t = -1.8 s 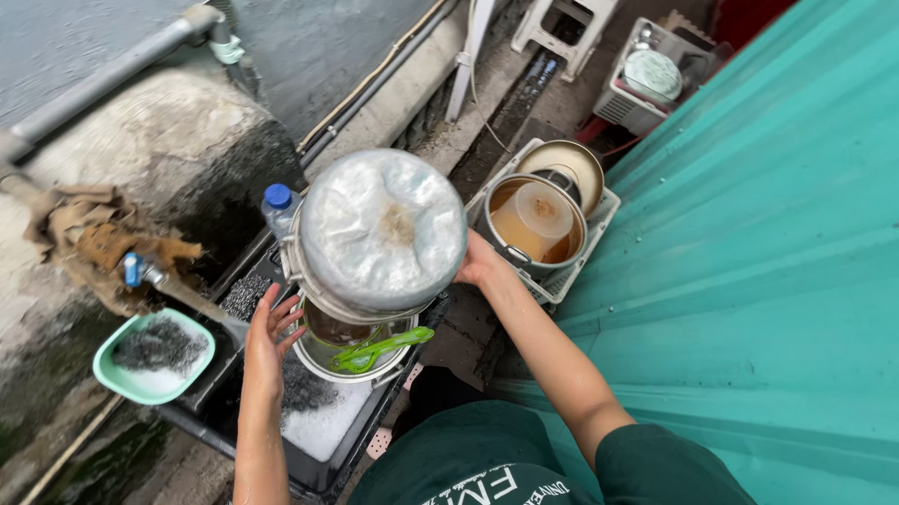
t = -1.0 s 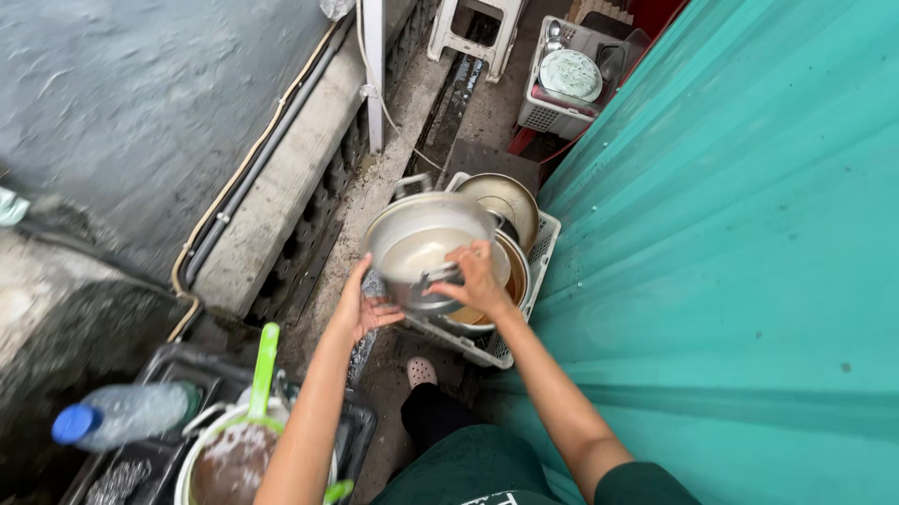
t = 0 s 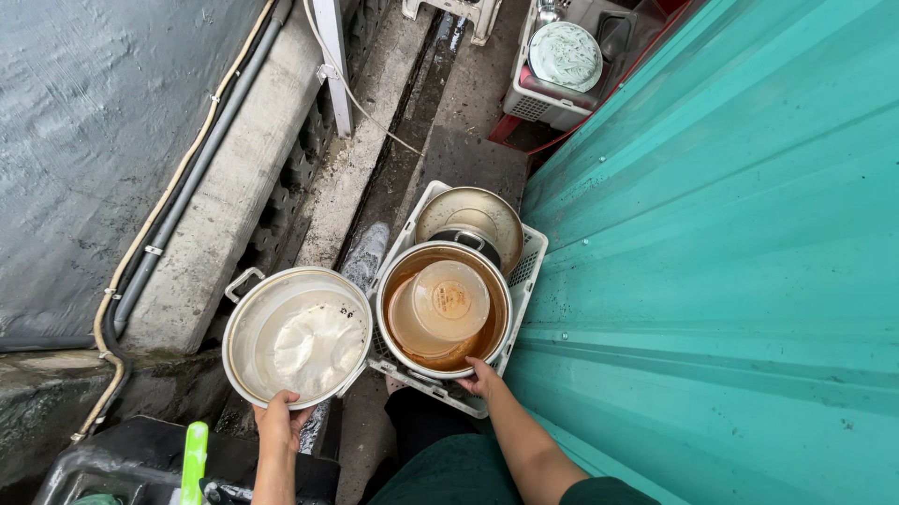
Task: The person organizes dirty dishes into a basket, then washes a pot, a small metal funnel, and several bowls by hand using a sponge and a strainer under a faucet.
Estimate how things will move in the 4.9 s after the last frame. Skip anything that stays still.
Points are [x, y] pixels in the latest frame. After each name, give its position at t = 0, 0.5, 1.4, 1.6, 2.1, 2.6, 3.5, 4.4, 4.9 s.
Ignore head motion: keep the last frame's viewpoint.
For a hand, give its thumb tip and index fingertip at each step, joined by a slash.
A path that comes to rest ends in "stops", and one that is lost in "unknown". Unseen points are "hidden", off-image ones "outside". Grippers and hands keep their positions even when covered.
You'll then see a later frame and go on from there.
dented aluminium pot with two handles: [298, 337] [291, 345] [312, 340] [330, 321] [431, 301] [444, 311] [436, 311] stops
large clear plastic container: [442, 304] [440, 306] [462, 303] [502, 272] [537, 255] [543, 284] [522, 285] [491, 278] [448, 296]
round yellow plastic lid: hidden hidden [417, 290] [452, 241] [486, 204] [491, 228] [445, 233] [397, 285] [358, 306]
left hand: [293, 395]/[271, 382] [288, 405]/[263, 395] [296, 399]/[277, 382] [306, 376]/[287, 354] [395, 327]/[374, 299] [411, 318]/[399, 291] [405, 267]/[411, 265] [367, 292]/[369, 285] [341, 317]/[338, 306]
right hand: [461, 347]/[452, 356] [473, 289]/[486, 291] [529, 307]/[504, 304] [566, 296]/[536, 284] [577, 277]/[558, 252] [578, 290]/[556, 268] [571, 286]/[541, 270] [569, 275]/[548, 272] [511, 297]/[505, 299]

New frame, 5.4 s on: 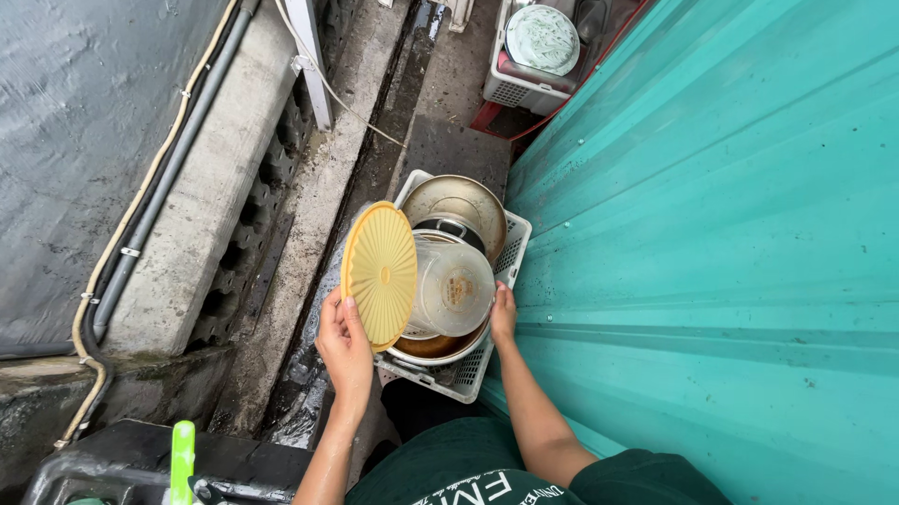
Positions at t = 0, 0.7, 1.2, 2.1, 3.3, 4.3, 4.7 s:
large clear plastic container: [449, 289] [439, 295] [439, 295] [471, 229] [456, 208] [349, 381] [349, 381]
round yellow plastic lid: [379, 276] [533, 190] [500, 259] [474, 277] stops
green-handled mesh strainer: [181, 470] [181, 470] [181, 470] [181, 470] [181, 470] outside outside
left hand: [350, 301]/[352, 287] [371, 293]/[373, 275] [338, 342]/[347, 330] [442, 238]/[419, 236] [423, 256]/[429, 249] outside outside
right hand: [502, 284]/[496, 281] [569, 212]/[574, 209] [507, 256]/[516, 245] [510, 186]/[512, 192] [498, 177]/[498, 168] outside outside

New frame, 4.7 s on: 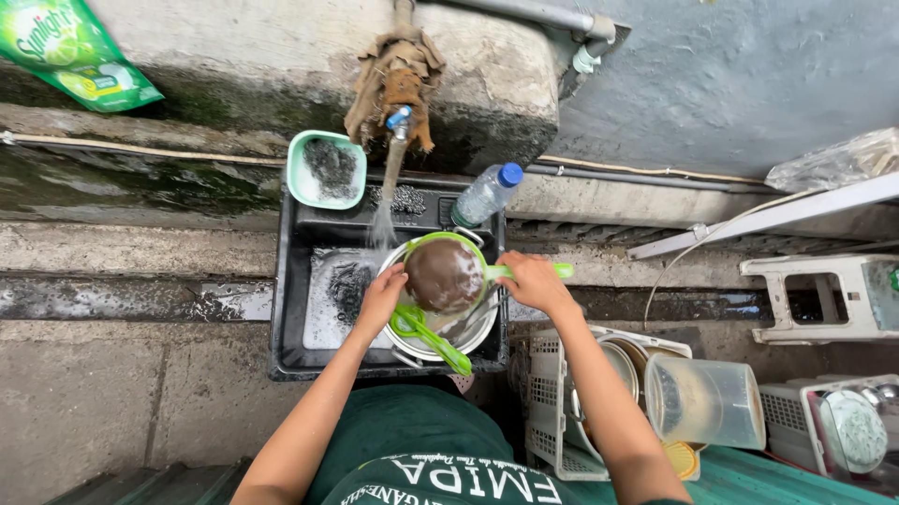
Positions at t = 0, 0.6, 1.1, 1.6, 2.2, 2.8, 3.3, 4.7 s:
green-handled mesh strainer: [444, 274] [414, 238] [419, 237] [432, 226] [422, 219] [401, 211] [415, 203] [418, 230]
left hand: [402, 278]/[400, 267] [371, 215]/[386, 216] [370, 220]/[387, 220] [387, 220]/[398, 213] [383, 219]/[388, 206] [361, 216]/[363, 203] [375, 211]/[378, 198] [369, 231]/[384, 229]
right hand: [499, 281]/[501, 267] [451, 269]/[460, 255] [457, 273]/[464, 258] [464, 267]/[474, 254] [452, 262]/[460, 251] [434, 252]/[443, 239] [447, 243]/[455, 230] [454, 270]/[463, 255]

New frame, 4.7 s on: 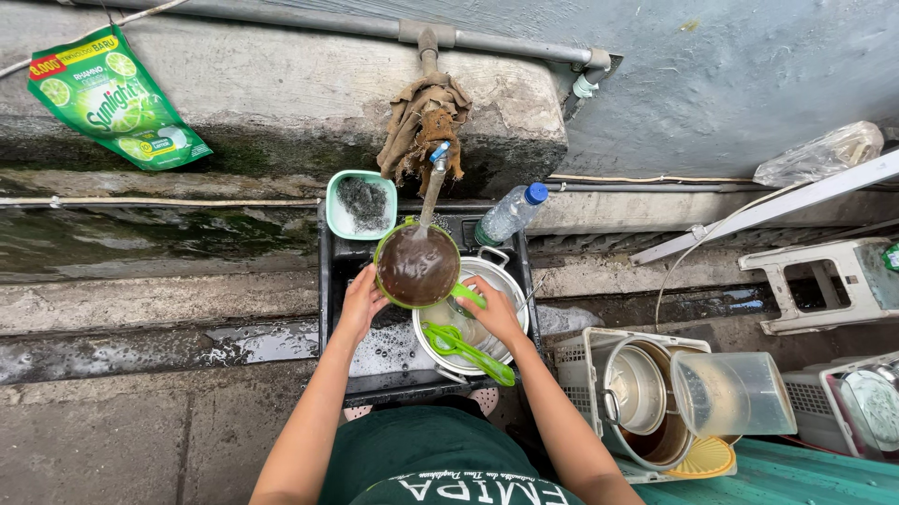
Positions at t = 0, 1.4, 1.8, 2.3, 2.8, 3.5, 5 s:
green-handled mesh strainer: [417, 264] [421, 258] [411, 265] [439, 275] [406, 256] [388, 252] [398, 265]
left hand: [371, 268]/[385, 266] [398, 232]/[401, 225] [381, 246]/[389, 245] [408, 260]/[416, 267] [370, 240]/[374, 220] [356, 228]/[358, 212] [357, 253]/[361, 245]
right hand: [459, 299]/[465, 284] [472, 297]/[472, 273] [467, 290]/[462, 269] [505, 298]/[493, 272] [456, 290]/[456, 265] [438, 279]/[438, 260] [440, 238]/[452, 276]

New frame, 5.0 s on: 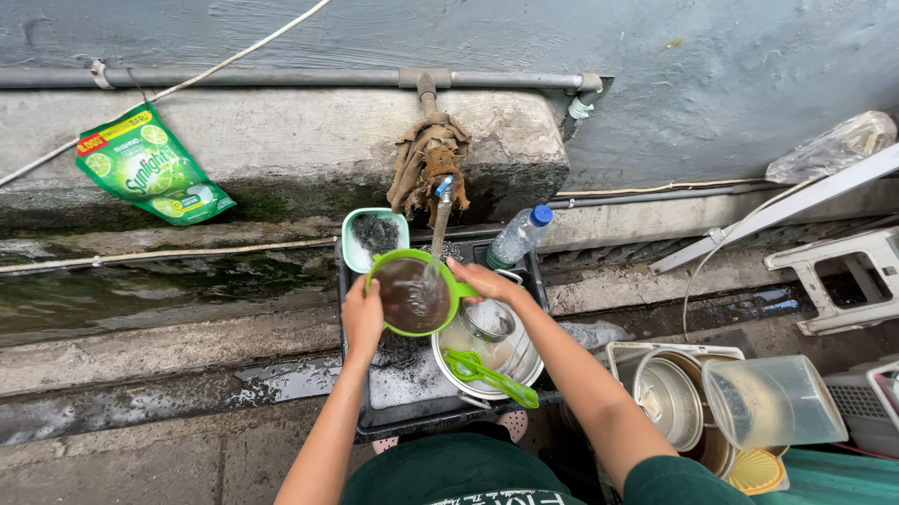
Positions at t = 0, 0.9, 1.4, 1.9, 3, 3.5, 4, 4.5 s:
green-handled mesh strainer: [413, 293] [421, 295] [447, 293] [445, 325] [647, 418] [645, 406] stops
left hand: [373, 284]/[377, 276] [383, 293]/[383, 284] [400, 297]/[408, 275] [401, 298]/[414, 300] [432, 353]/[425, 339] [454, 335]/[427, 327] [466, 331]/[454, 314] [510, 319]/[505, 318]
right hand: [452, 263]/[466, 299] [462, 311]/[453, 281] [502, 306]/[477, 282] [514, 343]/[504, 313] [642, 460]/[642, 442] [587, 370]/[578, 356] [484, 345]/[480, 323] [514, 317]/[494, 307]

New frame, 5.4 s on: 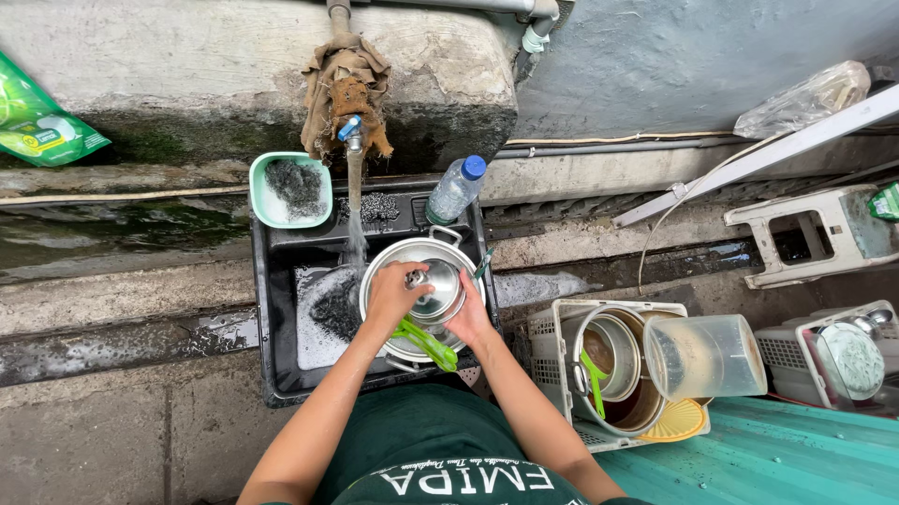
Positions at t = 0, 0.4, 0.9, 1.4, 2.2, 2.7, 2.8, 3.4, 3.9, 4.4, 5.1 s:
small metal funnel: [433, 288] [408, 279] [401, 295] [342, 278] stops
clear perforated plastic cup: [449, 304] [455, 291] [455, 272] [378, 249] [369, 241] [401, 234] [398, 236] [384, 232] [378, 250] [355, 247] [367, 248]
left hand: [433, 291]/[425, 267] [407, 274]/[397, 258] [428, 270]/[427, 251] [347, 236]/[367, 231] [340, 240]/[354, 236] [373, 211]/[399, 224] [378, 214]/[398, 221] [376, 225]/[383, 213] [354, 233]/[375, 237] [343, 230]/[347, 215] [345, 236]/[360, 231]
right hand: [467, 270]/[436, 270] [471, 281]/[457, 278] [485, 263]/[472, 258] [399, 234]/[386, 234] [381, 217]/[376, 220] [404, 229]/[407, 221] [388, 237]/[395, 222] [402, 254]/[391, 252] [411, 259]/[395, 256] [392, 213]/[376, 213] [385, 226]/[385, 217]

